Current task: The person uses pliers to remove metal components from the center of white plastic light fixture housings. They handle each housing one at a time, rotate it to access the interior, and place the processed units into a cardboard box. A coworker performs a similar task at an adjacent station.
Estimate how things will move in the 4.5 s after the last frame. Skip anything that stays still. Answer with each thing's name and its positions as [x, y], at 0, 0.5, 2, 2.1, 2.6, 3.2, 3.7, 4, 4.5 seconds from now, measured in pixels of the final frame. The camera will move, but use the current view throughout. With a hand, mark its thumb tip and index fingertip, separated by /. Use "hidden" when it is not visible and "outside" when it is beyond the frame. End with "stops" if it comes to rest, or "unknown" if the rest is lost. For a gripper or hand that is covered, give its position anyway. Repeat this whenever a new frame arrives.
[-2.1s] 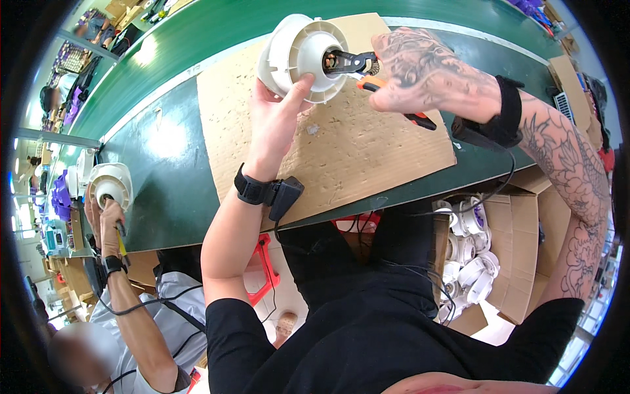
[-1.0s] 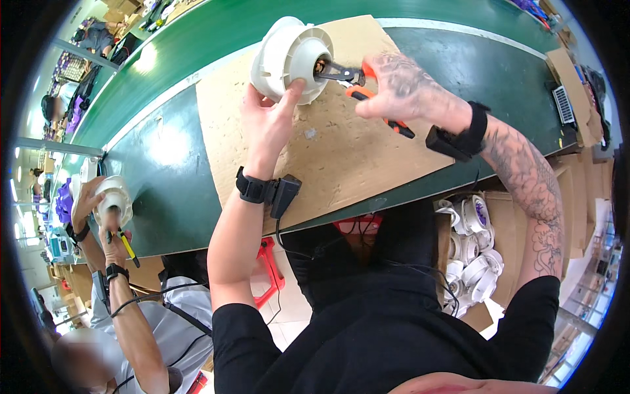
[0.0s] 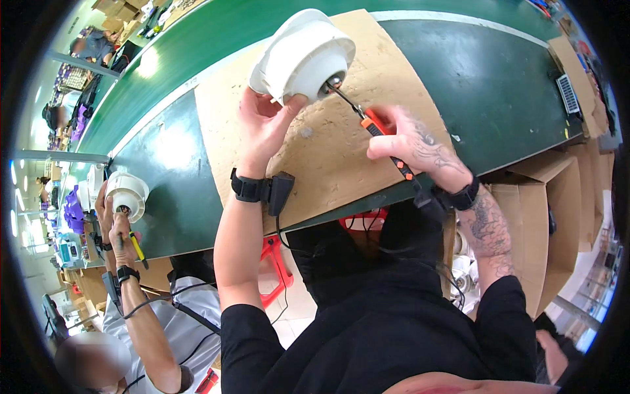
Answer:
white plastic housing: [303, 57] [235, 51] [246, 56] [249, 57] [253, 65] [253, 69] [248, 72] [246, 70] [241, 50]
orange-handled pliers: [366, 117] [368, 53] [316, 32] [315, 34] [308, 43] [302, 52] [299, 52] [301, 47] [302, 57]
small copper-wound metal stator: [333, 85] [333, 39] [197, 52] stops
left hand: [291, 93]/[266, 68] [229, 78]/[220, 62] [242, 83]/[235, 70] [242, 82]/[232, 72] [236, 81]/[233, 75] [238, 84]/[230, 77] [229, 84]/[227, 80] [234, 82]/[229, 76] [239, 84]/[216, 74]
right hand: [372, 145]/[367, 131] [378, 80]/[386, 49] [353, 33]/[310, 1] [350, 32]/[306, 6] [329, 29]/[300, 17] [325, 43]/[302, 30] [325, 43]/[299, 32] [335, 40]/[301, 20] [334, 71]/[315, 40]

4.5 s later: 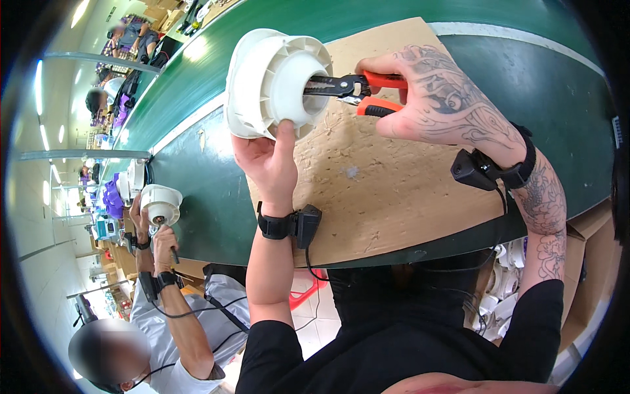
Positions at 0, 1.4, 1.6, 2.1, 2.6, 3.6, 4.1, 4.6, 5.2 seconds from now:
white plastic housing: [278, 86] [271, 99] [280, 93] [345, 89] [345, 89] [345, 89] [274, 41] [223, 36] [223, 36]
orange-handled pliers: [354, 88] [387, 18] [388, 18] [374, 53] [396, 30] [410, 15] [405, 15] [405, 12] [511, 278]
small part with red wires: hidden [359, 7] [356, 11] [313, 59] hidden hidden hidden hidden hidden
left hand: [280, 117]/[253, 101] [258, 101]/[262, 99] [265, 98]/[271, 92] [320, 68]/[295, 53] [251, 74]/[241, 69] [286, 91]/[265, 56] [289, 39]/[241, 34] [334, 156]/[332, 129] [423, 293]/[429, 289]
right hand: [392, 110]/[371, 66] [398, 35]/[398, 21] [394, 36]/[393, 27] [409, 70]/[362, 67] [424, 49]/[379, 51] [431, 25]/[390, 35] [420, 26]/[384, 34] [396, 17]/[377, 19] [500, 295]/[517, 273]

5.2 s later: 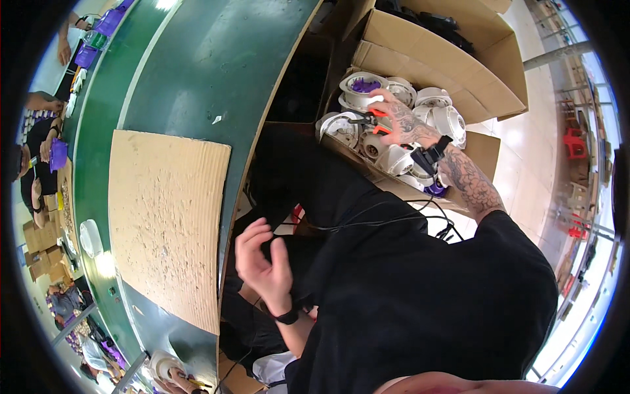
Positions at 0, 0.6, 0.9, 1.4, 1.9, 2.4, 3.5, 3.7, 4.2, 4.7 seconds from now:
orange-handled pliers: [370, 119] [374, 95] [409, 100] [336, 151] [334, 171] [248, 238] [224, 255] [223, 253] [227, 254] [230, 251]
white plastic housing with purple insert: [362, 92] [360, 97] [353, 119] [278, 243] [242, 265] [235, 266] [227, 270] stops
left hand: [276, 240]/[269, 236] [292, 245]/[288, 240] [309, 220]/[284, 201] [289, 277]/[263, 239] [269, 294]/[241, 256] [250, 290]/[227, 262] [249, 292]/[223, 271] stops
right hand: [383, 139]/[369, 110] [381, 111]/[372, 87] [425, 126]/[390, 102] [360, 149]/[313, 163] [360, 194]/[293, 148] [272, 195]/[205, 212] [224, 233]/[197, 223] [224, 231]/[198, 222] [224, 225]/[200, 219] [227, 217]/[205, 212]

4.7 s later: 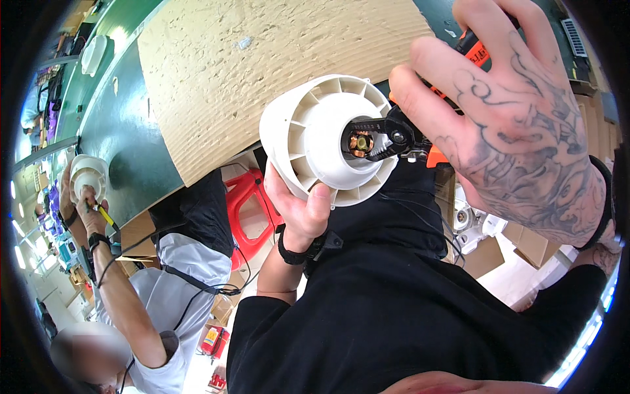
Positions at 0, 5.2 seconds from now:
white plastic housing with purple insert: [330, 140] [324, 123]
left hand: [324, 185]/[287, 131] [298, 156]/[277, 115]

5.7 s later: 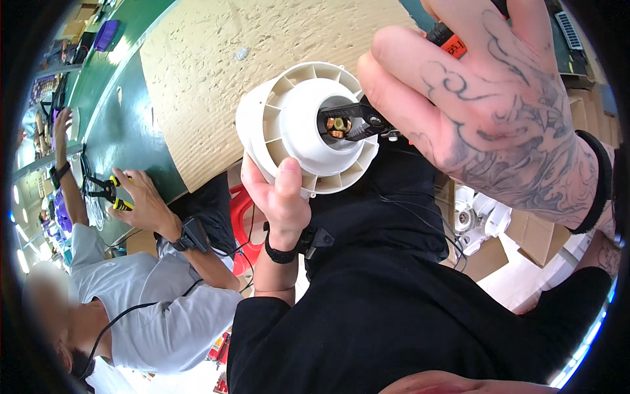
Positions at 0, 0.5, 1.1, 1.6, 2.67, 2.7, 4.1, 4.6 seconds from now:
orange-handled pliers: hidden [378, 106] [378, 115] [376, 116] [376, 118] [376, 117] [377, 117] [392, 115]
left hand: [282, 155]/[269, 116] [283, 156]/[262, 119] [270, 165]/[260, 121] [284, 167]/[257, 126] [286, 163]/[262, 122] [285, 163]/[262, 122] [265, 151]/[270, 116] [271, 153]/[271, 114]

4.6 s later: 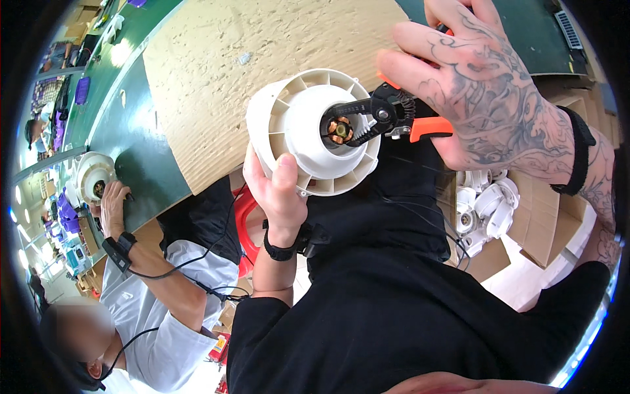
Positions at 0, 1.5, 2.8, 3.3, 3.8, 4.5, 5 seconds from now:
orange-handled pliers: [392, 111] [359, 92] [422, 125] [367, 70] [346, 55] [343, 46] [347, 74]
white plastic housing with purple insert: [314, 132] [267, 61] [329, 98] [263, 77] [281, 68] [257, 70] [236, 68]
left hand: [276, 152]/[274, 116] [279, 95]/[231, 69] [320, 169]/[293, 105] [238, 138]/[270, 79] [269, 106]/[290, 76] [290, 111]/[271, 76] [276, 116]/[240, 80]
right hand: [439, 120]/[409, 73] [391, 127]/[353, 123] [416, 159]/[407, 104] [417, 95]/[387, 31] [387, 34]/[366, 8] [397, 65]/[367, 15] [381, 121]/[367, 91]

